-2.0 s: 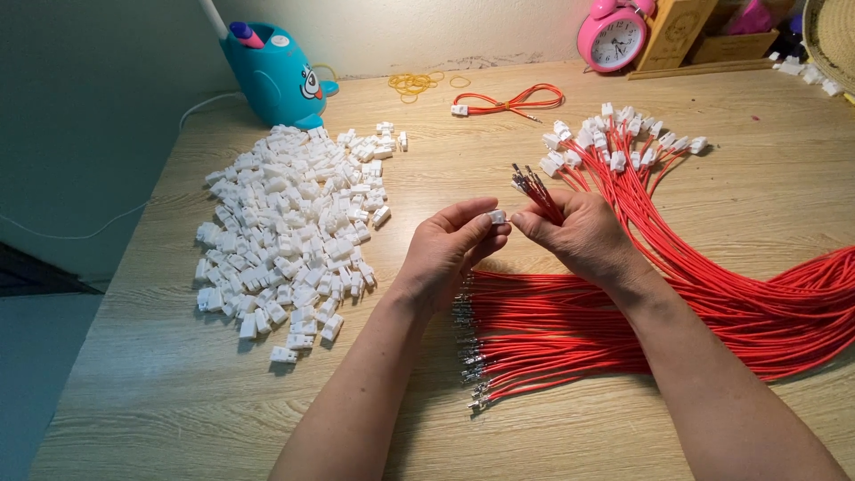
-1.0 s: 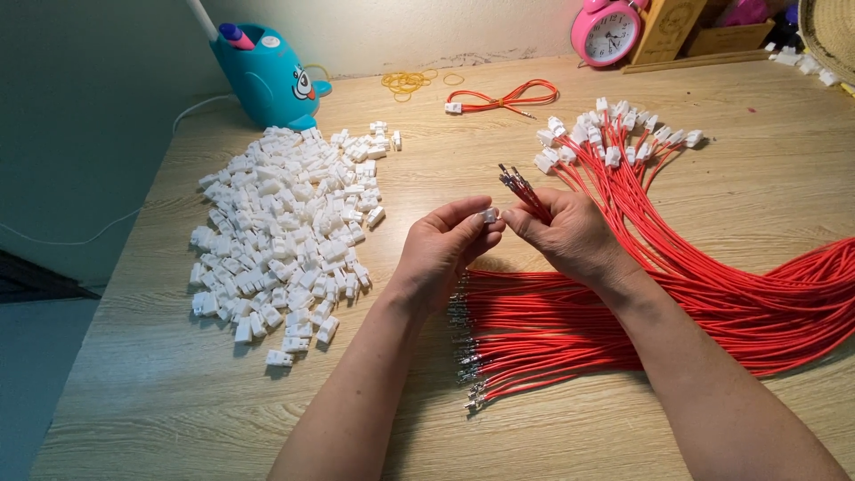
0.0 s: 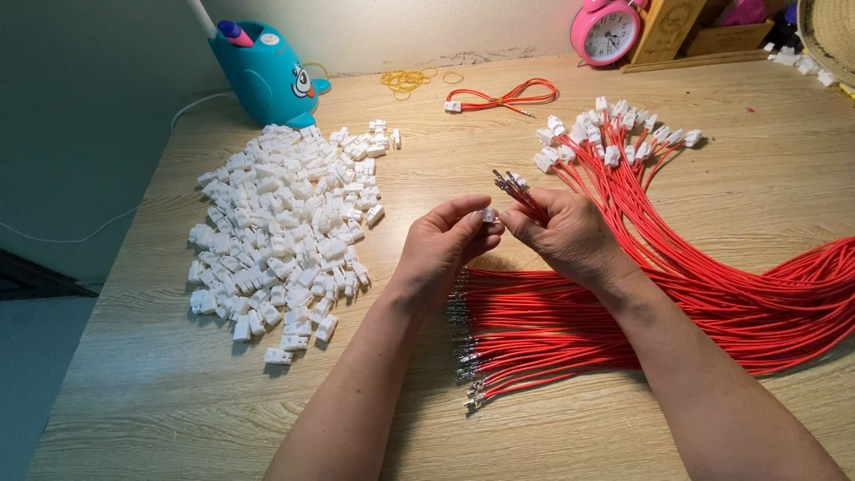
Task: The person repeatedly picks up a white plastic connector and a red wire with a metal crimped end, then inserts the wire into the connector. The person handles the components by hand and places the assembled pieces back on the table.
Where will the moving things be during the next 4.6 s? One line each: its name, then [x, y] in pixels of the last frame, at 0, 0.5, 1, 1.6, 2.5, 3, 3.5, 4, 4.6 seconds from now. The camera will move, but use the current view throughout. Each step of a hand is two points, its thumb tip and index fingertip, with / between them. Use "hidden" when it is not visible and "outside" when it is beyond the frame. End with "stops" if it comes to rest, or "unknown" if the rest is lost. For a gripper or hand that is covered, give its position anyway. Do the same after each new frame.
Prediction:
bunch of red wires with crimped ends: [530, 204] [531, 203] [532, 207] [533, 206] [527, 211] [523, 205] [506, 209] [556, 163] [517, 197]
white plastic connector: [488, 215] [484, 213] [485, 215] [485, 214] [485, 217] [484, 216] [513, 191] [540, 169] [533, 169]
left hand: [482, 215]/[488, 200] [488, 219]/[491, 200] [489, 221]/[493, 206] [492, 220]/[494, 206] [491, 223]/[496, 207] [492, 221]/[494, 204] [414, 211]/[416, 197] [380, 214]/[382, 207] [458, 213]/[464, 196]
right hand: [504, 214]/[507, 218] [505, 217]/[503, 213] [501, 219]/[499, 216] [499, 216]/[499, 211] [498, 223]/[498, 221] [497, 217]/[509, 225] [503, 220]/[505, 216] [554, 187]/[561, 195] [517, 207]/[513, 205]

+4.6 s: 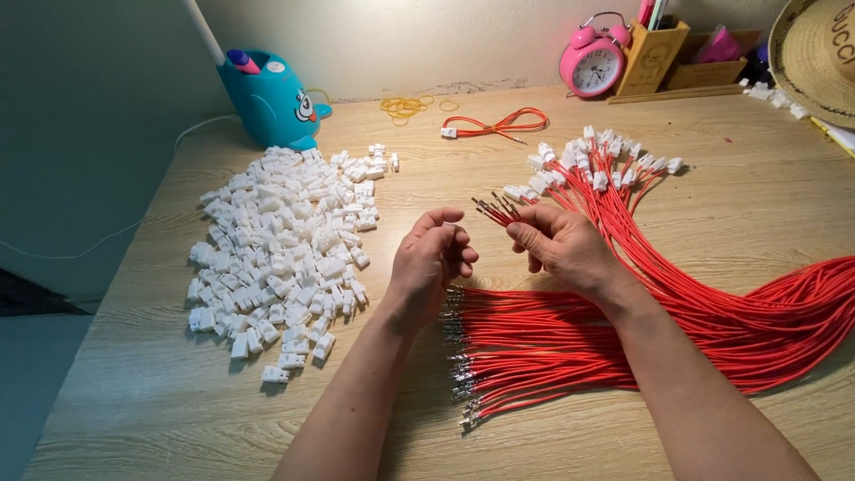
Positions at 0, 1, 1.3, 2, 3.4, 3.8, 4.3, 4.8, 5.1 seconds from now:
bunch of red wires with crimped ends: [509, 218] [501, 235] [498, 231] [521, 216] [521, 223] stops
left hand: [452, 232]/[458, 216] [478, 225]/[484, 235] [479, 232]/[482, 229] [462, 226]/[482, 218] [479, 247]/[479, 221] [485, 248]/[483, 228] stops
right hand: [509, 227]/[505, 225] [499, 238]/[484, 222] [497, 238]/[484, 215] [502, 223]/[506, 229] [499, 239]/[502, 243] stops

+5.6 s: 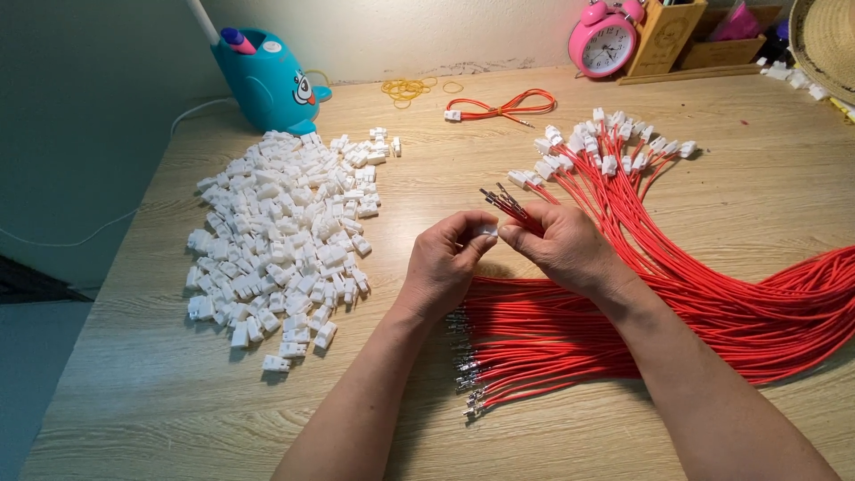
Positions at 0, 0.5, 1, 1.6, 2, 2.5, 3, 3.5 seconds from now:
bunch of red wires with crimped ends: [522, 218] [515, 220] [529, 204] [551, 182] [531, 193] [536, 194] [513, 215] [518, 219]
white plastic connector: [486, 231] [482, 227] [496, 203] [522, 194] [506, 206] stops
white plastic connector: hidden hidden hidden hidden hidden [470, 216] [454, 222] [456, 225]
left hand: [497, 235]/[497, 219] [481, 233]/[481, 219] [442, 216]/[437, 191] [372, 212]/[371, 215] [375, 207]/[376, 212] [474, 217]/[479, 203] [477, 213]/[480, 208] [481, 216]/[482, 223]
right hand: [502, 232]/[503, 234] [508, 236]/[509, 235] [517, 212]/[520, 210] [536, 196]/[545, 195] [524, 213]/[523, 216] [525, 208]/[523, 210] [506, 220]/[511, 231] [504, 231]/[503, 228]

